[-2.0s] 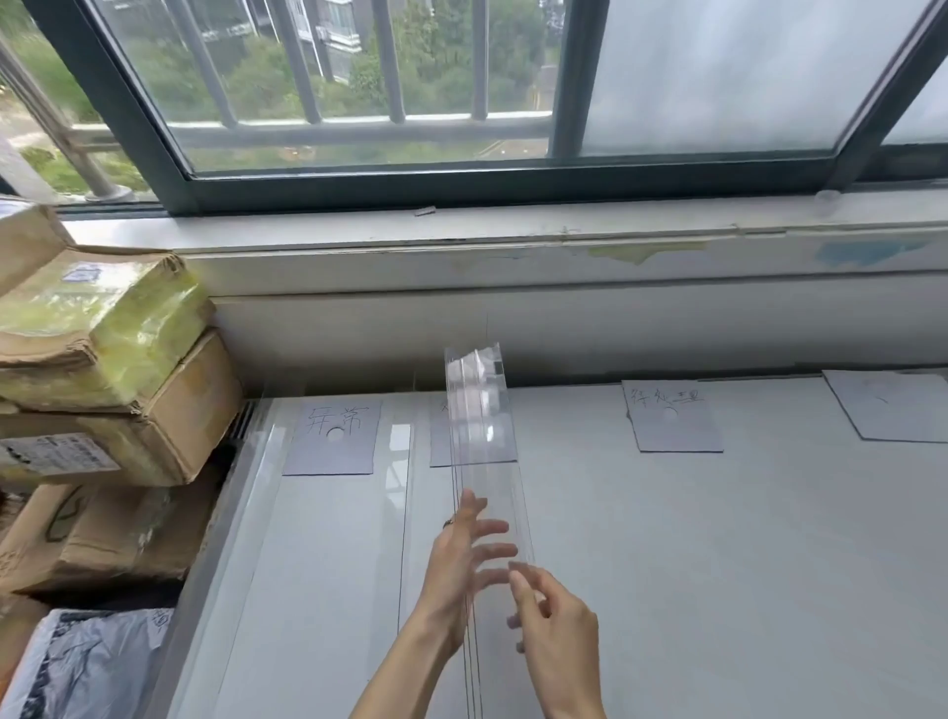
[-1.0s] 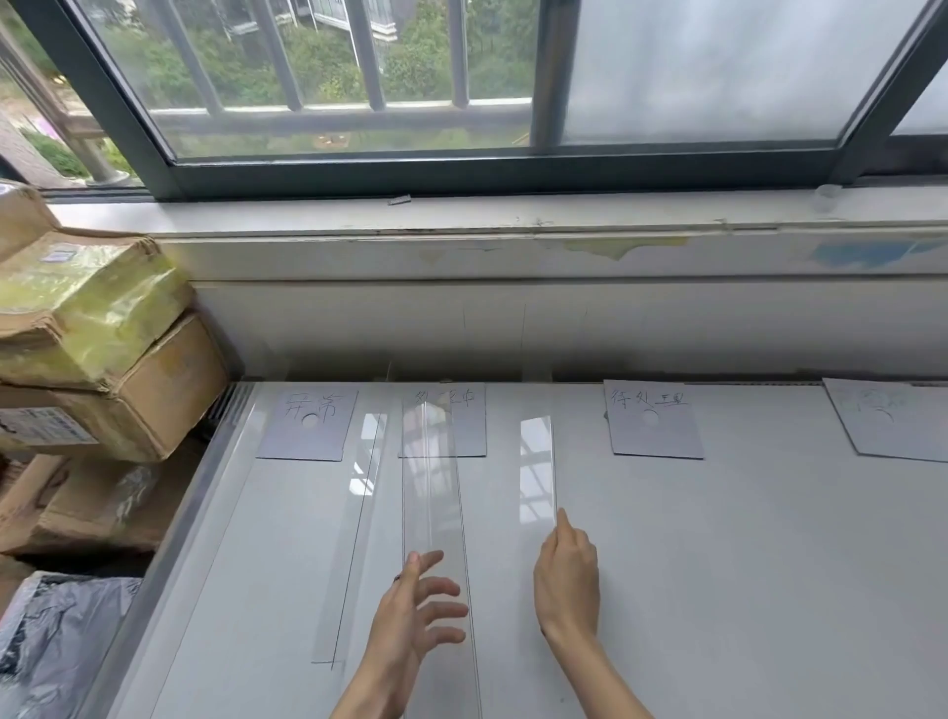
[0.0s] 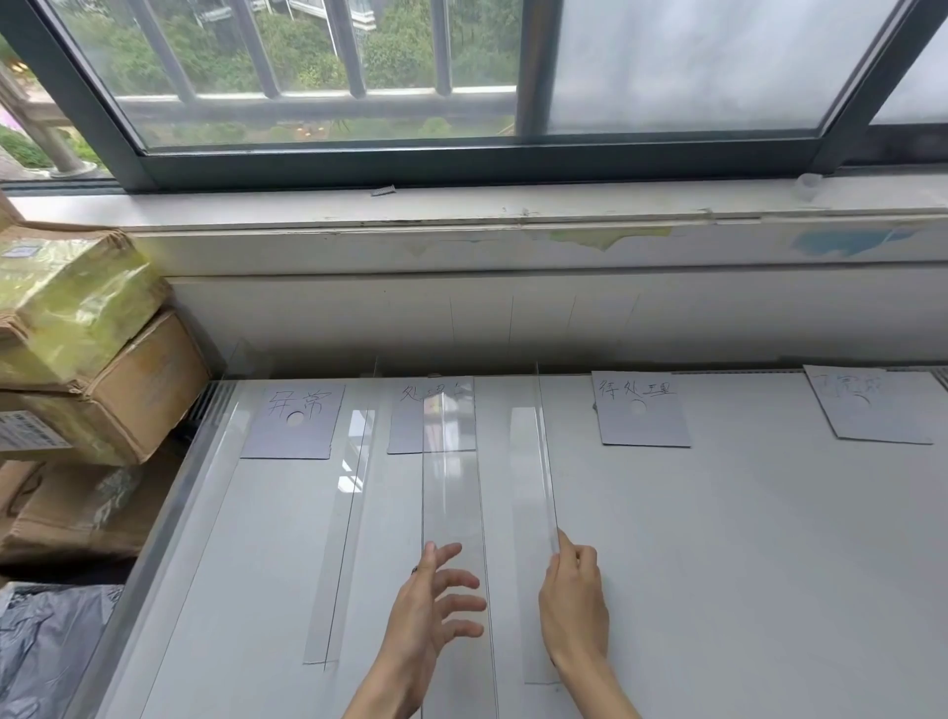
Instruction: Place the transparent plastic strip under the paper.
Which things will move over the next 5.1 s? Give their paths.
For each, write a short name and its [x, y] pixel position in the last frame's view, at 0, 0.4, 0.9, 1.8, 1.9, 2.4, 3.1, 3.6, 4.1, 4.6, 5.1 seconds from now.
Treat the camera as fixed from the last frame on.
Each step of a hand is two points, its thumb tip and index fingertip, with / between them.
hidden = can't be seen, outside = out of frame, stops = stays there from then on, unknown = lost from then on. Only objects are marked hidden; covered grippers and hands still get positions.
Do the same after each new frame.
transparent plastic strip: [456, 551] [467, 544] [539, 519] [793, 513] [788, 517] [780, 528] stops
transparent plastic strip: [453, 551] [465, 544] [528, 518] [668, 542] [671, 548] [682, 544] [702, 540] outside outside outside outside
left hand: [437, 544]/[469, 552] [441, 527]/[479, 537] [514, 484]/[545, 499] [668, 517]/[684, 528] [668, 523]/[685, 532] [690, 535]/[704, 535] [715, 520]/[713, 520] outside outside outside outside
right hand: [563, 558]/[563, 527] [538, 545]/[548, 532] [555, 553]/[552, 555] [837, 523]/[807, 515] [831, 529]/[803, 517] [807, 544]/[816, 522] [760, 602]/[731, 550] outside outside outside outside

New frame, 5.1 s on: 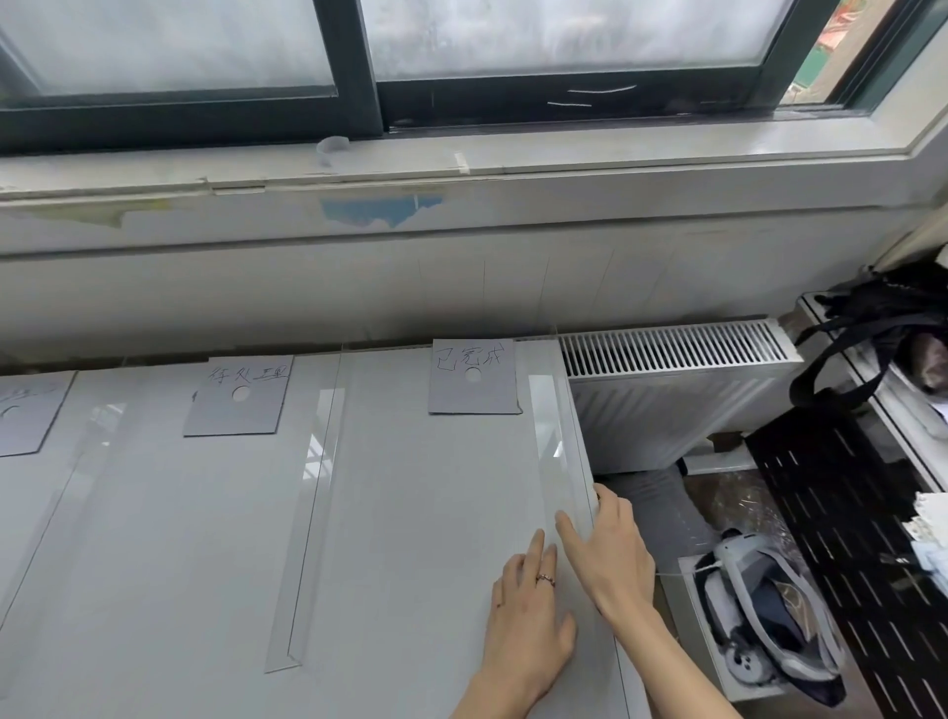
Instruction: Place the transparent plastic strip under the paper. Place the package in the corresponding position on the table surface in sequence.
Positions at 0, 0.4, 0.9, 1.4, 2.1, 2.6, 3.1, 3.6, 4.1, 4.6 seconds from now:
left hand: [563, 602]/[547, 532] [544, 593]/[511, 520] [329, 478]/[284, 421] outside outside outside outside outside outside outside
right hand: [562, 509]/[597, 481] [545, 479]/[582, 443] [353, 471]/[400, 413] outside/[45, 473] outside outside outside outside outside outside

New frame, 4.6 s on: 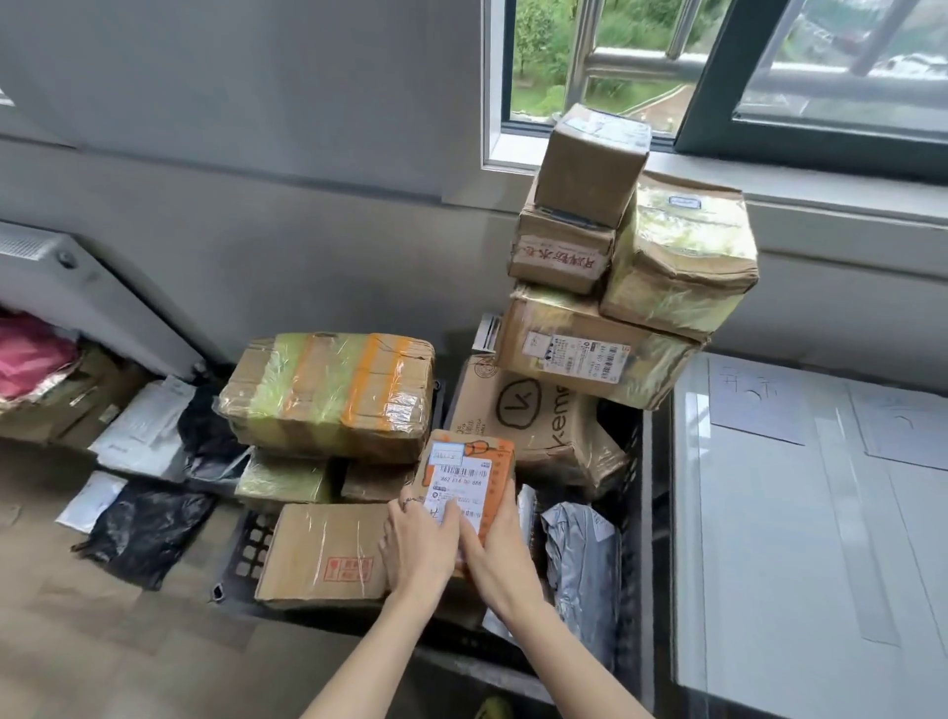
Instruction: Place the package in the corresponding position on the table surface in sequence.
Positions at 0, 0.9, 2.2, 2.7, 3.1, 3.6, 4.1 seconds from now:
cardboard box with orange tape: [462, 497] [665, 500] outside outside outside outside outside
left hand: [448, 499]/[412, 492] [694, 530]/[614, 492] outside outside outside outside outside
right hand: [451, 506]/[494, 470] [746, 561]/[818, 475] outside outside outside outside outside

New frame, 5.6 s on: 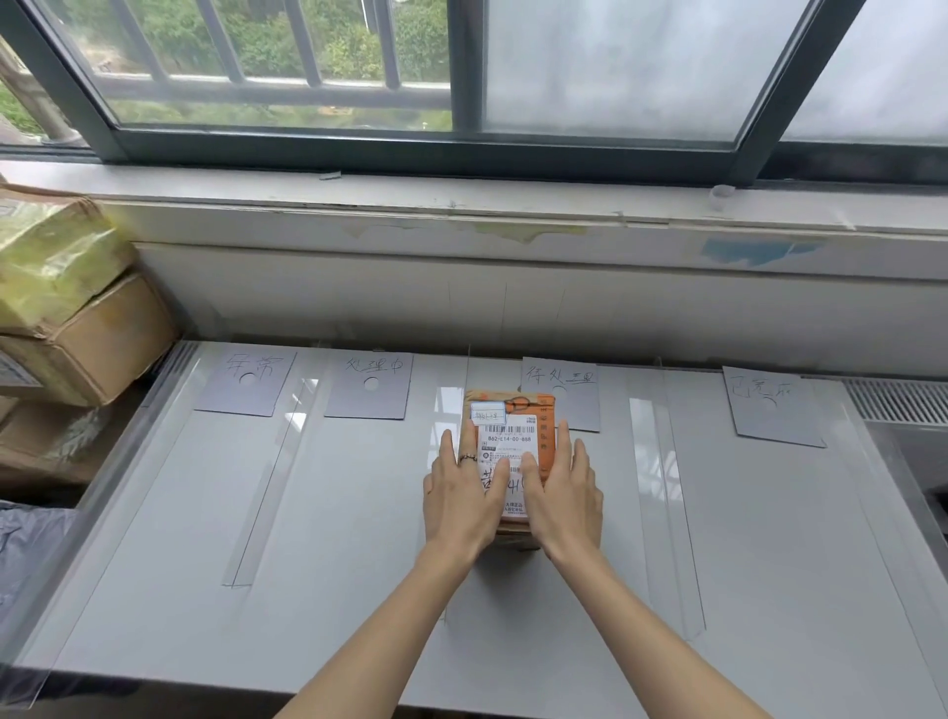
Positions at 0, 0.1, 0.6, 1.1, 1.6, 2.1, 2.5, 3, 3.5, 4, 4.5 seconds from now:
cardboard box with orange tape: [510, 465] [510, 466] [547, 461] stops
cardboard box wrapped in yellow-green tape: [56, 264] [56, 264] [56, 264] [56, 264] [56, 264] [56, 264] [56, 264] [56, 264] [56, 246] [49, 240] [33, 238]
left hand: [500, 456]/[465, 415] [500, 450]/[463, 407] [418, 418]/[378, 375] [209, 415]/[182, 364] [56, 404]/[29, 360] outside outside outside outside outside outside
right hand: [531, 454]/[566, 420] [532, 445]/[569, 409] [443, 416]/[474, 365] [234, 413]/[287, 358] [64, 399]/[134, 341] outside/[61, 328] outside outside outside outside outside

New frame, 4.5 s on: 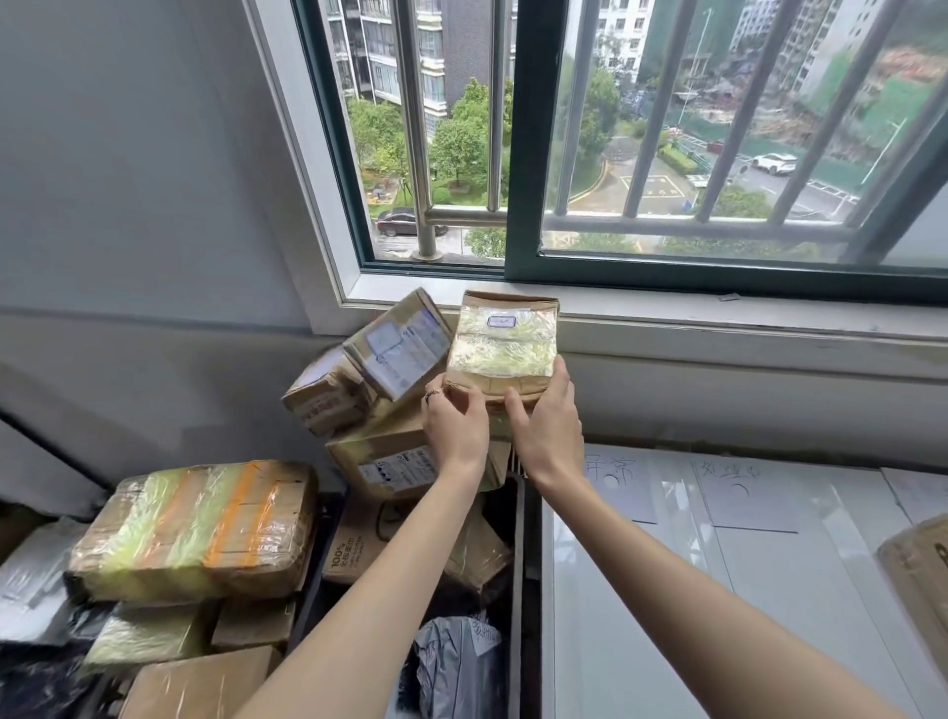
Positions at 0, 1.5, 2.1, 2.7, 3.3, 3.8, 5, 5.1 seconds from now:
cardboard box wrapped in yellow-green tape: [502, 351] [613, 352] [776, 412] [867, 471] [843, 483] [768, 572] outside outside
left hand: [472, 383]/[445, 372] [583, 447]/[548, 396] [843, 447]/[733, 425] outside/[895, 453] [916, 504]/[854, 461] [804, 571]/[763, 535] outside outside
right hand: [511, 386]/[561, 353] [644, 395]/[687, 372] [884, 480]/[903, 427] outside outside [892, 589]/[846, 545] outside outside

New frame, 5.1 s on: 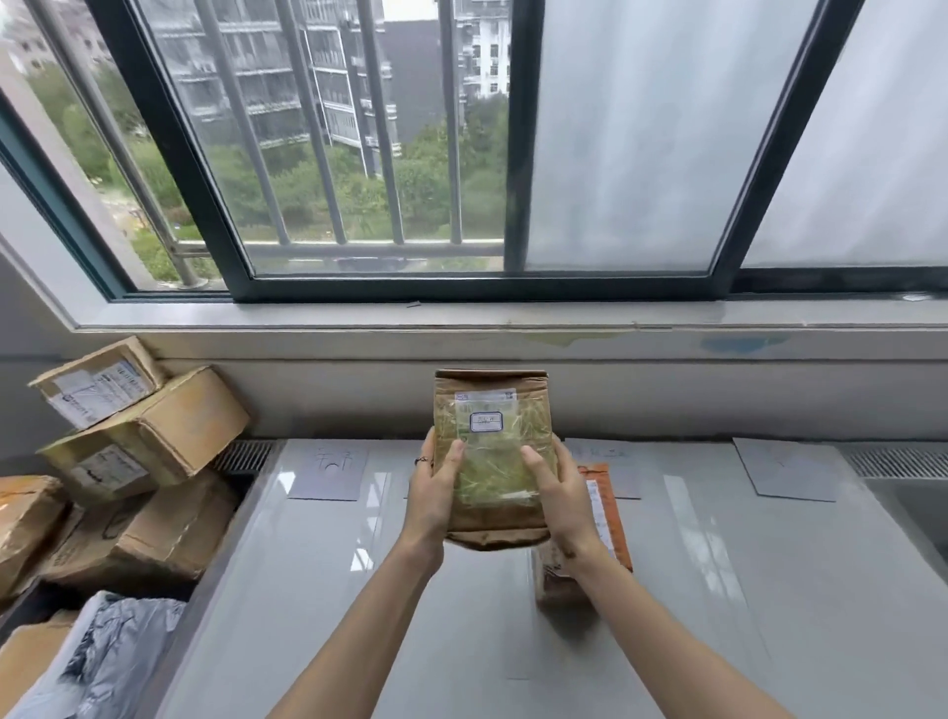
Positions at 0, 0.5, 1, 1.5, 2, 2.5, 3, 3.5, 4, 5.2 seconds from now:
cardboard box wrapped in yellow-green tape: [493, 460] [567, 446] [659, 445] [784, 469] [822, 516] [785, 527] [769, 529] [777, 530] stops
left hand: [463, 439]/[464, 423] [543, 429]/[536, 413] [637, 422]/[621, 406] [777, 448]/[734, 435] [829, 493]/[780, 485] [778, 515]/[742, 499] [773, 519]/[725, 497] [792, 527]/[751, 497] [811, 528]/[755, 490] [462, 517]/[422, 468]
right hand: [521, 446]/[529, 431] [603, 432]/[604, 422] [700, 438]/[694, 427] [841, 460]/[819, 449] [872, 509]/[861, 496] [839, 509]/[811, 513] [810, 512]/[796, 512] [817, 520]/[829, 489] [813, 528]/[804, 494] [476, 519]/[499, 472]

